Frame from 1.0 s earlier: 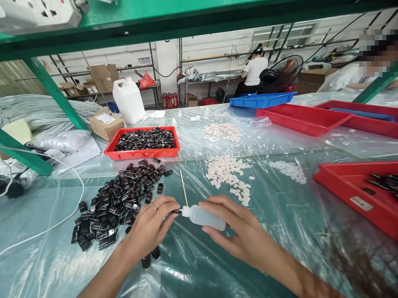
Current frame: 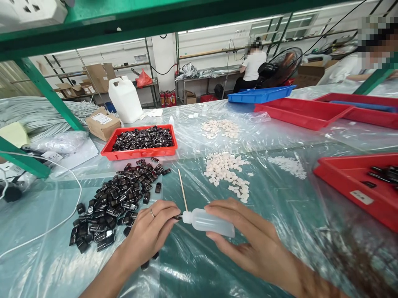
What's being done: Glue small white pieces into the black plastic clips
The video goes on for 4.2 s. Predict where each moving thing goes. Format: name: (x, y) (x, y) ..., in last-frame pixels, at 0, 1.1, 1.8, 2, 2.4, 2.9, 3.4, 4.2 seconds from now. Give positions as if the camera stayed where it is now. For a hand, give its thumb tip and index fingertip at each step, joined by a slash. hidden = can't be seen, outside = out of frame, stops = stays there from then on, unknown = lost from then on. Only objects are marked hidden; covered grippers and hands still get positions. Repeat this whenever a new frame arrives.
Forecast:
translucent plastic glue bottle: (210, 222) (209, 192) (213, 213) (212, 216) (215, 226) (215, 226) (216, 226) (218, 230)
black plastic clip: (178, 217) (169, 218) (178, 218) (179, 219) (180, 220) (180, 219) (182, 221) (184, 225)
left hand: (176, 218)/(179, 213) (164, 219)/(176, 223) (179, 221)/(179, 214) unknown
right hand: (209, 228)/(199, 210) (211, 191)/(207, 191) (208, 219)/(207, 207) (206, 224)/(207, 210) (215, 230)/(208, 221) (216, 228)/(208, 222) (221, 227)/(214, 223) (223, 235)/(216, 225)

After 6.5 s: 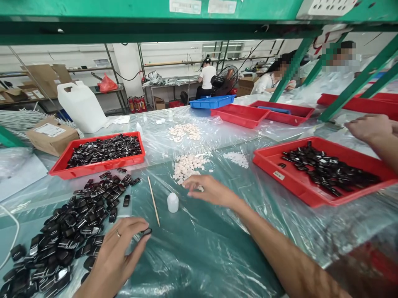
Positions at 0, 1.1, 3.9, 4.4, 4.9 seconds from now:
left hand: (148, 239)/(148, 226) (151, 240)/(152, 233) unknown
right hand: (189, 197)/(183, 191) (181, 207)/(184, 211) (233, 161)/(237, 160) (227, 159)/(231, 158) (217, 155)/(221, 160)

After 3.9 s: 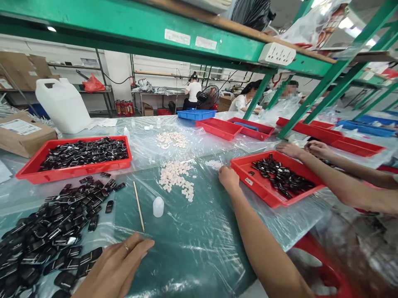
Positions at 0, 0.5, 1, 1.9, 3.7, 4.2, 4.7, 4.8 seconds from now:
black plastic clip: hidden hidden hidden (143, 246) (111, 220) (103, 155) hidden hidden
small translucent white piece: hidden hidden (210, 165) (148, 240) hidden hidden hidden hidden
right hand: (214, 168)/(217, 167) (209, 166)/(213, 165) (201, 162)/(204, 166) (149, 240)/(144, 245) (143, 249)/(130, 244) unknown

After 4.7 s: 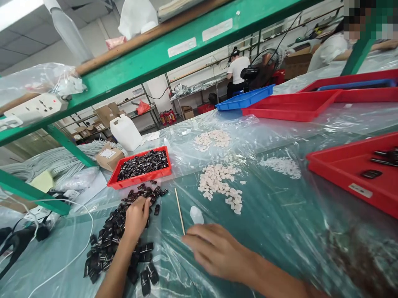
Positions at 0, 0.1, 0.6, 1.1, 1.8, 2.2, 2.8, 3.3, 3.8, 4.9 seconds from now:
translucent plastic glue bottle: (197, 215) (197, 215) (197, 215) (195, 224) (188, 224) (186, 227) (187, 235) (186, 236) (188, 237) (199, 214)
black plastic clip: hidden hidden (161, 215) (170, 220) (168, 227) (169, 228) (170, 229) (170, 231) (171, 231) (167, 234)
left hand: (152, 195)/(150, 200) (152, 204)/(150, 206) (158, 216)/(161, 215) (171, 223)/(170, 222) (172, 231)/(170, 225) (171, 231)/(170, 227) (167, 230)/(171, 225) (168, 231)/(171, 227) (169, 232)/(172, 227) (167, 236)/(171, 233)
right hand: (200, 236)/(185, 238) (204, 224)/(191, 224) (215, 212)/(200, 203) (199, 227)/(194, 222) (199, 228)/(188, 218) (198, 229)/(186, 223) (200, 237)/(187, 230) (201, 239)/(187, 235) (203, 239)/(187, 234) (202, 216)/(200, 207)

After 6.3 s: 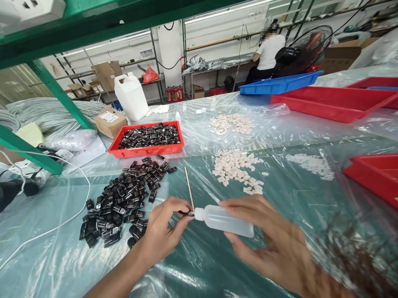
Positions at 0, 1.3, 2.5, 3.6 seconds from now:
translucent plastic glue bottle: (225, 220) (226, 226) (214, 199) (213, 201)
black plastic clip: (185, 214) (191, 218) (191, 215) (197, 224)
left hand: (192, 214)/(188, 213) (188, 215)/(189, 218) (197, 221)/(188, 214) (204, 231)/(199, 221)
right hand: (229, 225)/(222, 216) (231, 234)/(220, 217) (210, 208)/(208, 194) (244, 184)/(242, 191)

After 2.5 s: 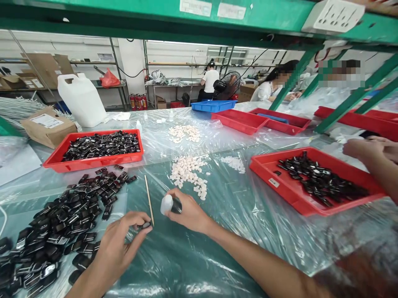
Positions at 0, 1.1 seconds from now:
black plastic clip: (144, 225) (151, 233)
left hand: (149, 229)/(142, 225) (156, 238)/(153, 229)
right hand: (167, 214)/(165, 201) (192, 187)/(191, 193)

